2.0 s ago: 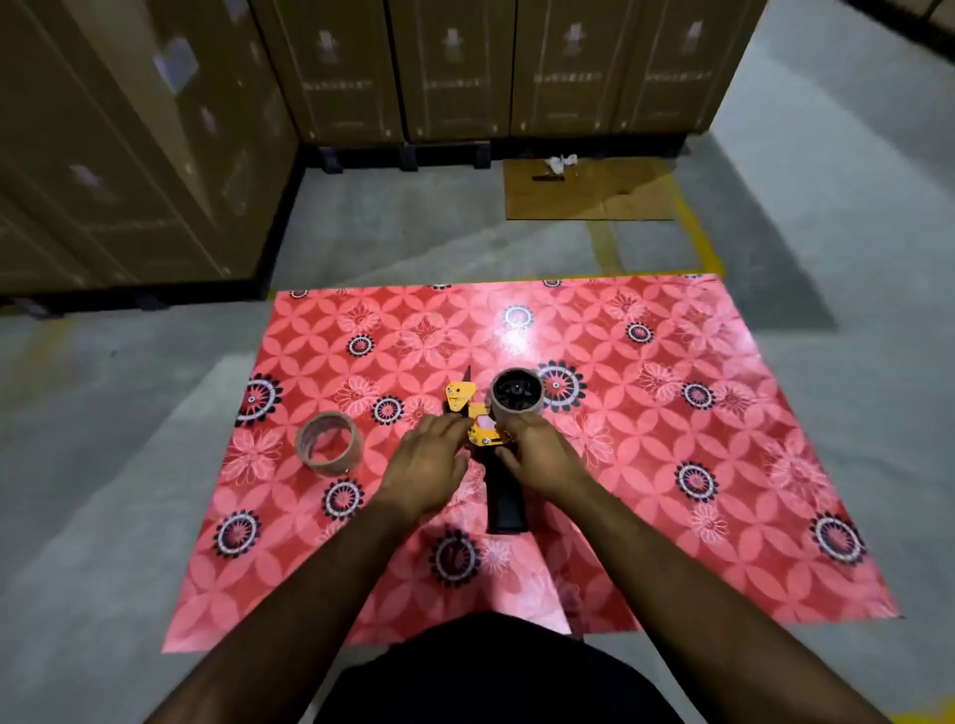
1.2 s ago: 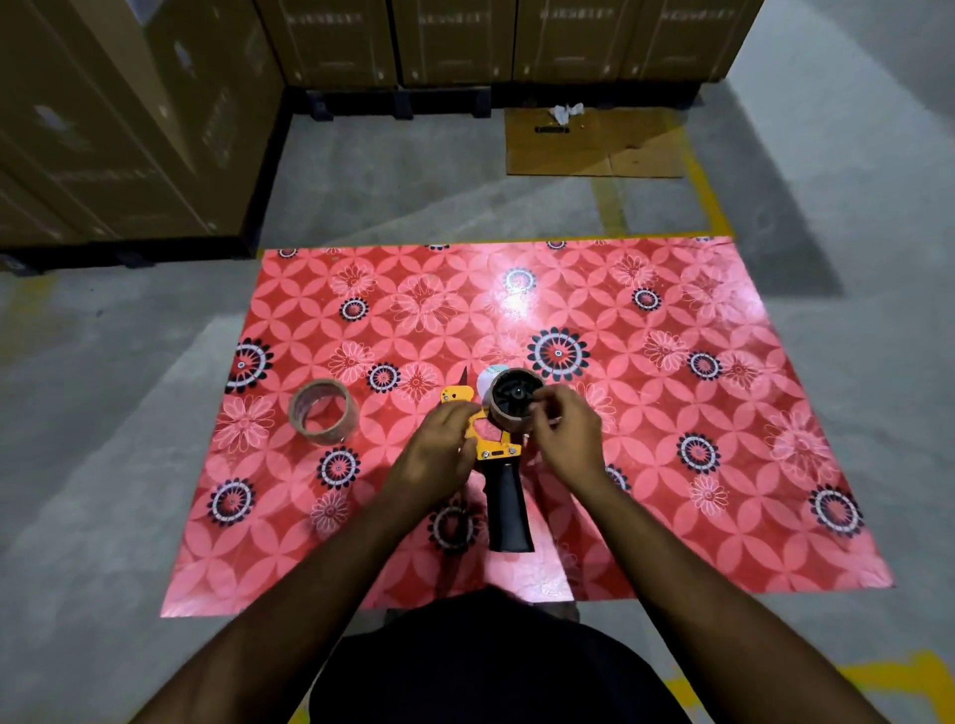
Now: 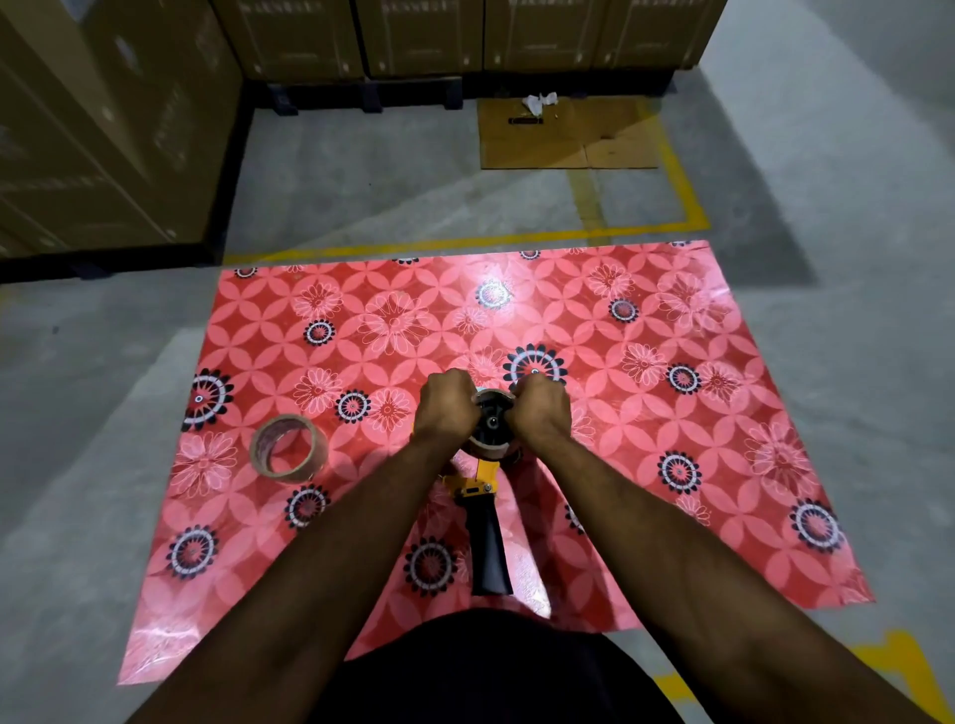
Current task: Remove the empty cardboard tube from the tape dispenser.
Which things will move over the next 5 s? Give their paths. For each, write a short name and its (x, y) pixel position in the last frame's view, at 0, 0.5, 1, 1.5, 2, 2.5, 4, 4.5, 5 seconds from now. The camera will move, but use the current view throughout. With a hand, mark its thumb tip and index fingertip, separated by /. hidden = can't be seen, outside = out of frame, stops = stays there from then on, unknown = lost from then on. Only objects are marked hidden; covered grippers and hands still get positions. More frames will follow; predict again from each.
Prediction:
empty brown cardboard tube: (491, 422) (487, 431) (487, 427) (486, 421) (489, 421) (493, 424) (494, 423) (498, 419) (507, 406)
left hand: (465, 408)/(468, 406) (470, 475)/(473, 414) (473, 465)/(464, 442) (482, 454)/(474, 404) (478, 463)/(472, 400) (485, 462)/(475, 404) (488, 469)/(474, 398) (493, 465)/(477, 397) (507, 452)/(489, 390)
right hand: (519, 413)/(517, 408) (495, 479)/(501, 421) (493, 464)/(498, 443) (492, 454)/(494, 427) (489, 468)/(509, 400) (488, 467)/(507, 402) (499, 466)/(512, 421) (512, 463)/(511, 400) (529, 422)/(524, 381)

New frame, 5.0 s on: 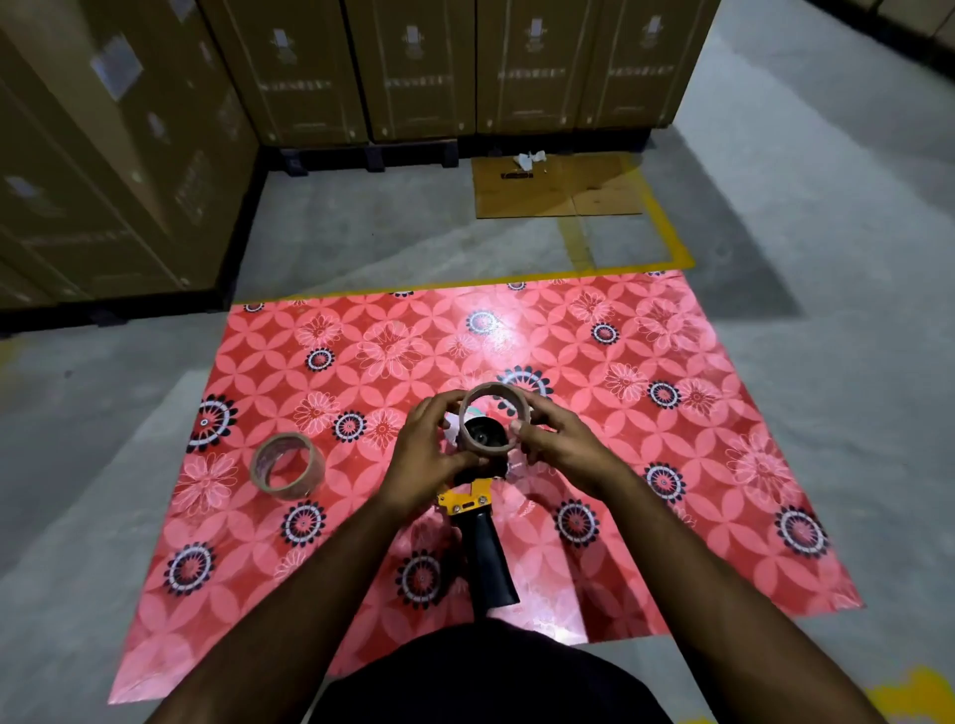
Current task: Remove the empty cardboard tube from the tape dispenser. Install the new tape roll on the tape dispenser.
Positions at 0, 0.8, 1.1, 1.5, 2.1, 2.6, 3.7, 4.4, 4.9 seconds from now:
yellow and black tape dispenser: (469, 497) (454, 482) (456, 499) (464, 499) stops
empty brown cardboard tube: (492, 418) (598, 440) stops
roll of clear packing tape: (286, 466) (286, 466) (286, 466) (282, 466) (363, 432) (449, 411) (436, 458) (445, 443) (438, 436)
left hand: (492, 457)/(474, 399) (538, 469)/(534, 430) (427, 489)/(426, 454) (293, 495)/(292, 472) (339, 438)/(347, 432) (449, 438)/(408, 407) (452, 477)/(434, 407) (442, 455)/(434, 424) (434, 455)/(422, 432)
right hand: (511, 428)/(507, 391) (600, 445)/(600, 431) (458, 468)/(449, 444) (337, 488)/(327, 462) (378, 443)/(375, 427) (456, 439)/(462, 401) (457, 441)/(441, 426) (454, 422)/(438, 446) (451, 448)/(418, 435)

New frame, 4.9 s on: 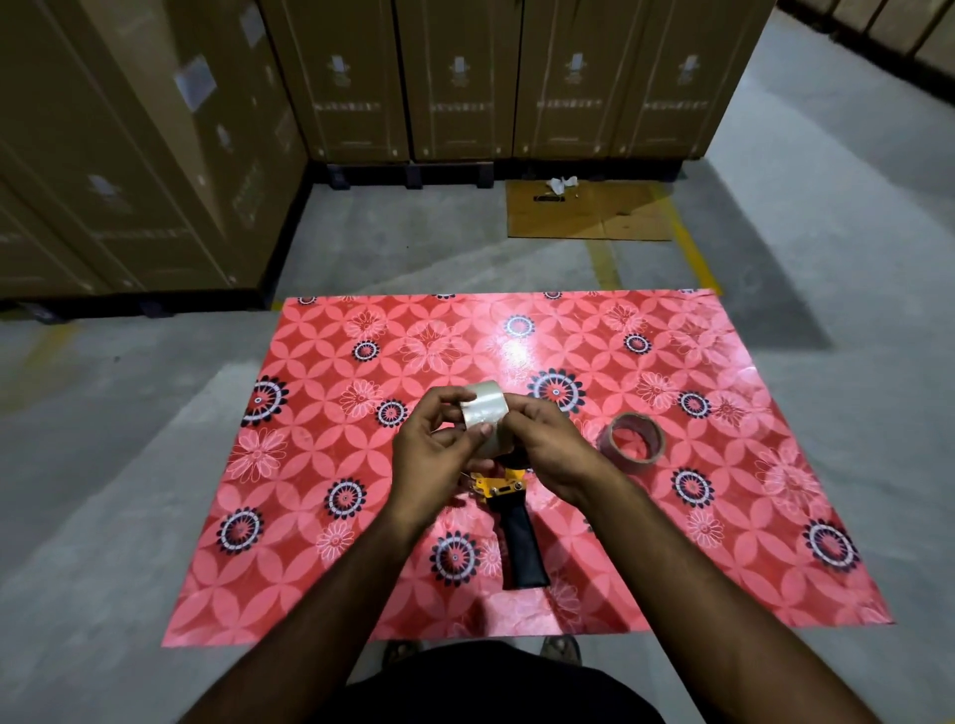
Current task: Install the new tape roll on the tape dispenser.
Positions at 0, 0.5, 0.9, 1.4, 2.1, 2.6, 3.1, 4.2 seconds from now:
roll of clear packing tape: (485, 417) (475, 410) (478, 410) (474, 424) (490, 419) (499, 418) (500, 418) (516, 417)
left hand: (485, 429)/(476, 406) (475, 420)/(469, 421) (483, 428)/(480, 411) (468, 407)/(462, 392) (455, 393)/(453, 397) (440, 400)/(443, 405) (437, 418)/(441, 422) (517, 461)/(498, 401)
right hand: (499, 426)/(469, 411) (492, 435)/(465, 414) (488, 428)/(469, 416) (482, 415)/(471, 402) (467, 449)/(478, 403) (480, 442)/(495, 395) (510, 441)/(512, 380) (502, 470)/(519, 384)

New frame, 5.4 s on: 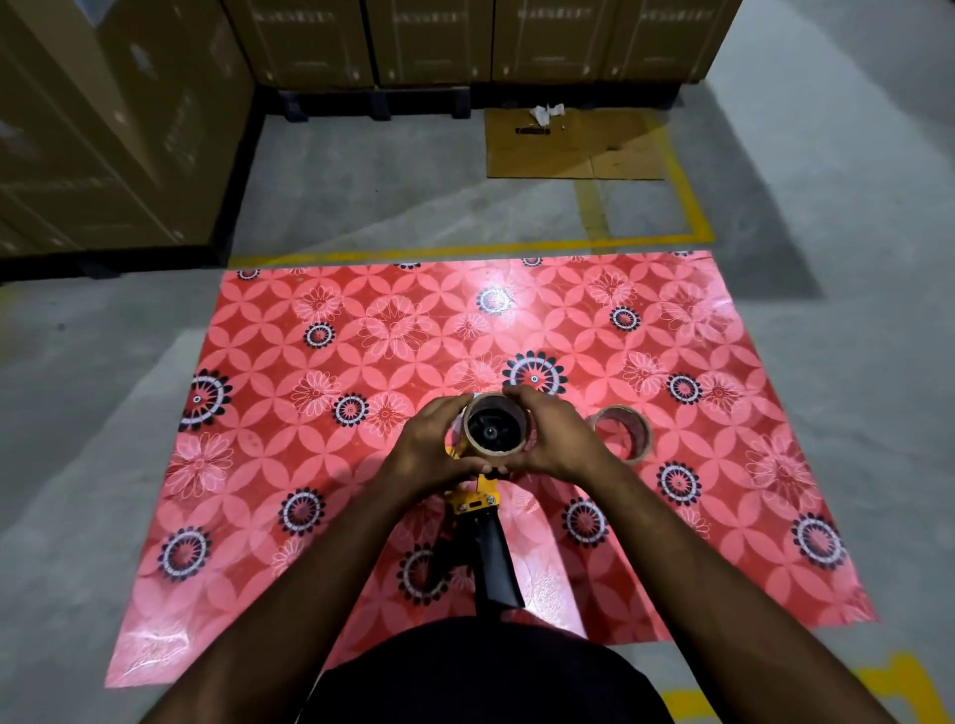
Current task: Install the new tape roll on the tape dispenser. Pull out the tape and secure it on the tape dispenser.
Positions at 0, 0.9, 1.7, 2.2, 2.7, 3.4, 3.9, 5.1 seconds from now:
roll of clear packing tape: (495, 425) (486, 423) (491, 431) (487, 432) (486, 433) (485, 436) (481, 442) (481, 444)
left hand: (493, 470)/(470, 398) (473, 454)/(480, 386) (481, 462)/(476, 395) (484, 466)/(471, 398) (482, 456)/(476, 396) (492, 470)/(492, 419) (453, 476)/(443, 405) (420, 491)/(422, 468)
right hand: (495, 463)/(503, 392) (484, 452)/(500, 418) (495, 462)/(497, 406) (503, 462)/(498, 401) (498, 457)/(482, 414) (493, 465)/(477, 417) (481, 458)/(473, 406) (499, 471)/(486, 452)

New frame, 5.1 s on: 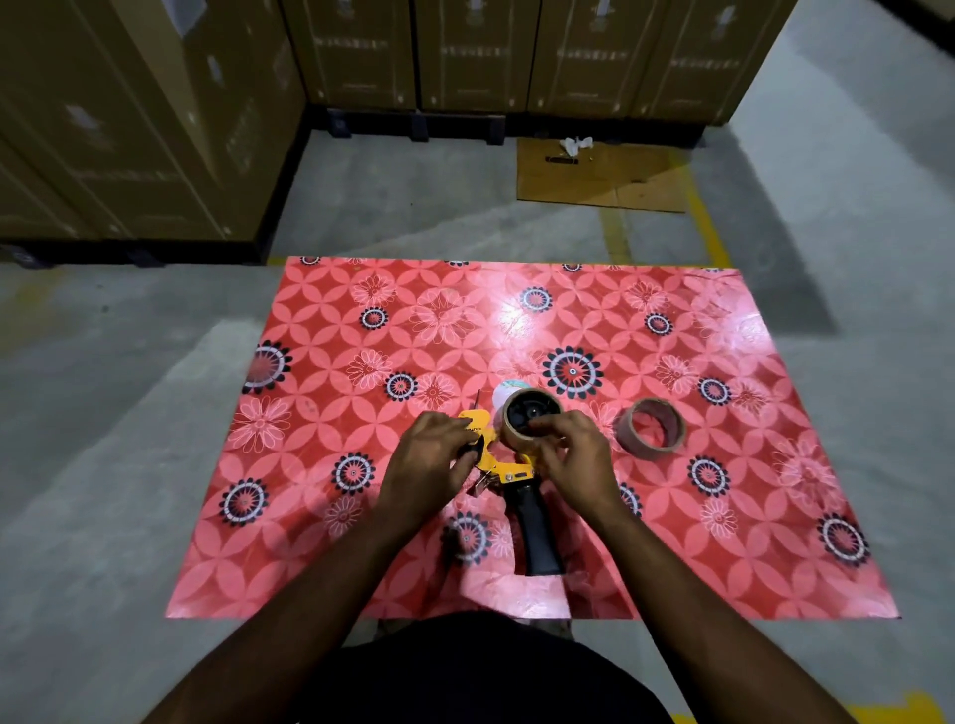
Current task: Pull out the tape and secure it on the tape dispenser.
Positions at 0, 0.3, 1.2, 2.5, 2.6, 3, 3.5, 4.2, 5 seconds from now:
left hand: (472, 455)/(474, 435) (514, 445)/(504, 434) (481, 449)/(478, 457) (488, 446)/(488, 439) (493, 452)/(488, 430) (504, 454)/(489, 446) (478, 453)/(479, 450) (463, 454)/(470, 436) (452, 481)/(449, 481)
right hand: (545, 444)/(533, 426) (526, 449)/(522, 428) (496, 502)/(521, 444) (516, 458)/(518, 434) (518, 463)/(521, 443) (520, 466)/(525, 452) (512, 452)/(519, 433) (517, 449)/(521, 435) (538, 444)/(524, 430)

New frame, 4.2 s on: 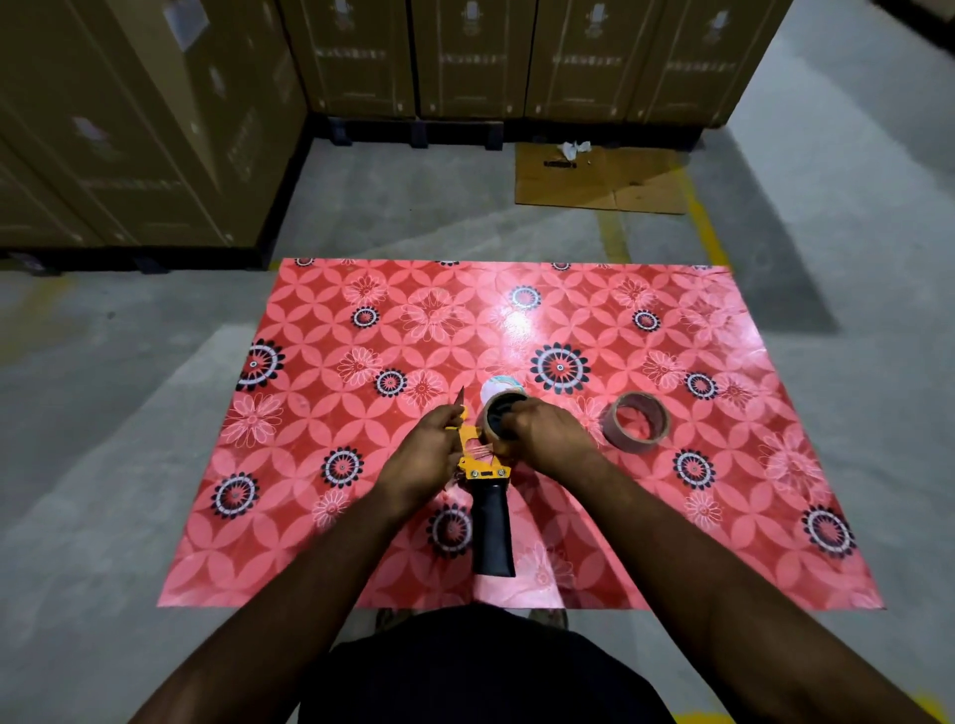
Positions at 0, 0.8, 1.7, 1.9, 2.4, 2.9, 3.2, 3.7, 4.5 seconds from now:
yellow and black tape dispenser: (485, 467) (494, 469) (485, 473) (482, 472) (481, 469) (481, 466) (482, 465) (507, 468) (503, 470)
left hand: (448, 447)/(456, 430) (438, 473)/(435, 473) (449, 470)/(440, 468) (445, 469)/(439, 468) (446, 469)/(439, 464) (439, 469)/(438, 466) (396, 438)/(395, 440) (431, 468)/(431, 462) (418, 446)/(426, 464)
right hand: (501, 441)/(506, 428) (522, 436)/(508, 423) (468, 494)/(477, 454) (465, 489)/(478, 457) (465, 468)/(482, 460) (466, 468)/(481, 459) (468, 469)/(481, 456) (489, 502)/(533, 472) (509, 475)/(514, 511)

